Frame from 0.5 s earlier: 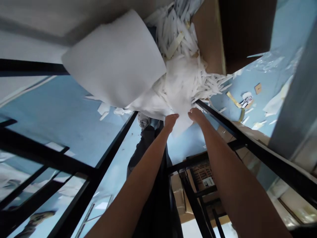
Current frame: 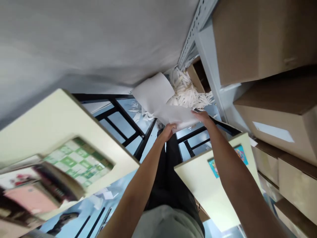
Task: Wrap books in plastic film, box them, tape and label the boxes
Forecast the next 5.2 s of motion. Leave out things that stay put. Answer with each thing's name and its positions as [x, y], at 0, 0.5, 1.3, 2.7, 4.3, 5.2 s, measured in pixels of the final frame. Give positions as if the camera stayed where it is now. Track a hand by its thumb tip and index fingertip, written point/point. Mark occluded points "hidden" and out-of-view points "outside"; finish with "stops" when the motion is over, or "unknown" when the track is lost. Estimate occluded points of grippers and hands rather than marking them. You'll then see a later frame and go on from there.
translucent white wrapping film sheet: [177, 116] [184, 121] hidden [225, 191] [247, 212] [217, 186]
left hand: [177, 125]/[181, 123] [173, 148]/[175, 143] unknown
right hand: [190, 112]/[194, 116] [194, 127]/[197, 126] unknown

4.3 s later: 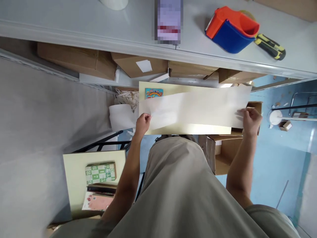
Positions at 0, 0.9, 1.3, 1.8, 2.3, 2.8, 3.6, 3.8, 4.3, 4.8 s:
colorful blue children's book: [154, 97] [154, 97] [154, 97] [154, 97] [154, 102] [173, 90] [202, 117] stops
translucent white wrapping film sheet: [194, 108] [183, 117] [181, 118] [182, 118] [182, 119] [184, 118] [184, 118] [184, 118] [185, 118] [188, 118]
left hand: [150, 117]/[149, 117] [178, 117]/[166, 109] [176, 117]/[167, 110] [158, 110]/[157, 105] [150, 103]/[146, 99] [165, 93]/[164, 93] [196, 116]/[195, 117] stops

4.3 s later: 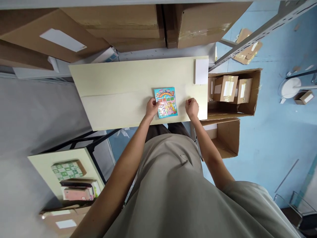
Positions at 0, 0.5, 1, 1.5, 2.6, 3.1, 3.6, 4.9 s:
colorful blue children's book: [166, 102] [166, 103] [167, 103] [164, 102] [163, 103] [162, 103] [162, 103] [147, 104]
translucent white wrapping film sheet: [138, 108] [136, 108] [132, 108] [130, 109] [131, 108] [131, 108] [131, 108] [145, 104]
left hand: [160, 102]/[158, 102] [160, 103]/[158, 102] [160, 103]/[159, 102] [164, 107]/[158, 99] [155, 104]/[155, 102] [159, 104]/[155, 102] [158, 103]/[155, 101] [147, 115]/[148, 119]
right hand: [187, 101]/[186, 102] [186, 100]/[187, 102] [181, 101]/[183, 103] [168, 102]/[167, 103] [174, 99]/[174, 100] [169, 102]/[168, 102] [168, 97]/[170, 101] [144, 96]/[147, 89]

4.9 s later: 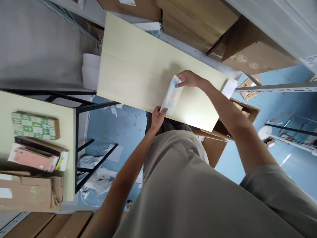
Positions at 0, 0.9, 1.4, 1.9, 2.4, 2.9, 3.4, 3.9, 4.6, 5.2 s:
yellow and black utility knife: hidden outside outside outside [247, 56] [173, 103] [164, 90] [165, 89] [160, 104] [171, 117]
left hand: [166, 106]/[163, 109] [158, 98]/[160, 92] [186, 83]/[190, 76] outside [161, 88]/[163, 85] [157, 98]/[162, 95] [155, 94]/[162, 89] [154, 92]/[162, 88] [155, 93]/[162, 88] [154, 95]/[163, 87]
right hand: [172, 87]/[175, 82] [173, 105]/[176, 98] [203, 88]/[210, 77] outside [245, 67]/[249, 53] [169, 106]/[172, 102] [162, 93]/[167, 85] [163, 92]/[168, 84] [161, 110]/[163, 98] [168, 122]/[174, 111]

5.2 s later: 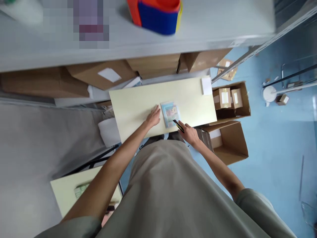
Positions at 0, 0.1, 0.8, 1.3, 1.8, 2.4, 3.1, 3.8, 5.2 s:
colorful blue children's book: [170, 114] [170, 114] [170, 114] [170, 114] [171, 114] [175, 103] [158, 91] [156, 90] [157, 99]
translucent white wrapping film sheet: [170, 114] [170, 114] [170, 114] [170, 114] [171, 114] [175, 103] [155, 91] [154, 89] [161, 96]
yellow and black utility knife: [179, 126] [185, 117] [209, 10] [211, 20] stops
left hand: [159, 119]/[161, 109] [164, 113]/[166, 106] [211, 35]/[218, 27] [164, 112]/[165, 109] [171, 118]/[167, 116] [163, 105]/[161, 106] [144, 93]/[147, 97] [151, 91]/[149, 96] [147, 102]/[148, 102]
right hand: [180, 130]/[179, 121] [186, 121]/[186, 110] [211, 19]/[208, 16] [204, 43]/[197, 33] [176, 111]/[177, 112] [173, 102]/[180, 100] [165, 92]/[168, 86] [168, 86]/[170, 77] [170, 95]/[168, 98]

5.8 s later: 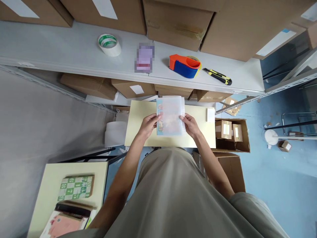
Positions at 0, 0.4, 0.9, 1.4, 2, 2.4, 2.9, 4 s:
colorful blue children's book: [169, 116] [173, 116] [174, 112] [176, 116] [146, 115] [128, 101] [132, 109] [116, 142]
translucent white wrapping film sheet: [172, 116] [174, 116] [174, 111] [177, 116] [146, 115] [128, 101] [132, 109] [116, 142]
left hand: [162, 116]/[162, 117] [167, 116]/[161, 114] [171, 115]/[167, 119] [163, 118]/[158, 118] [148, 124]/[147, 120] [140, 115]/[140, 112] [134, 119]/[136, 115] [82, 226]/[87, 221]
right hand: [180, 116]/[180, 118] [181, 116]/[182, 119] [170, 123]/[167, 124] [183, 117]/[183, 120] [156, 118]/[159, 120] [137, 109]/[140, 112] [143, 119]/[145, 119] [100, 195]/[105, 188]

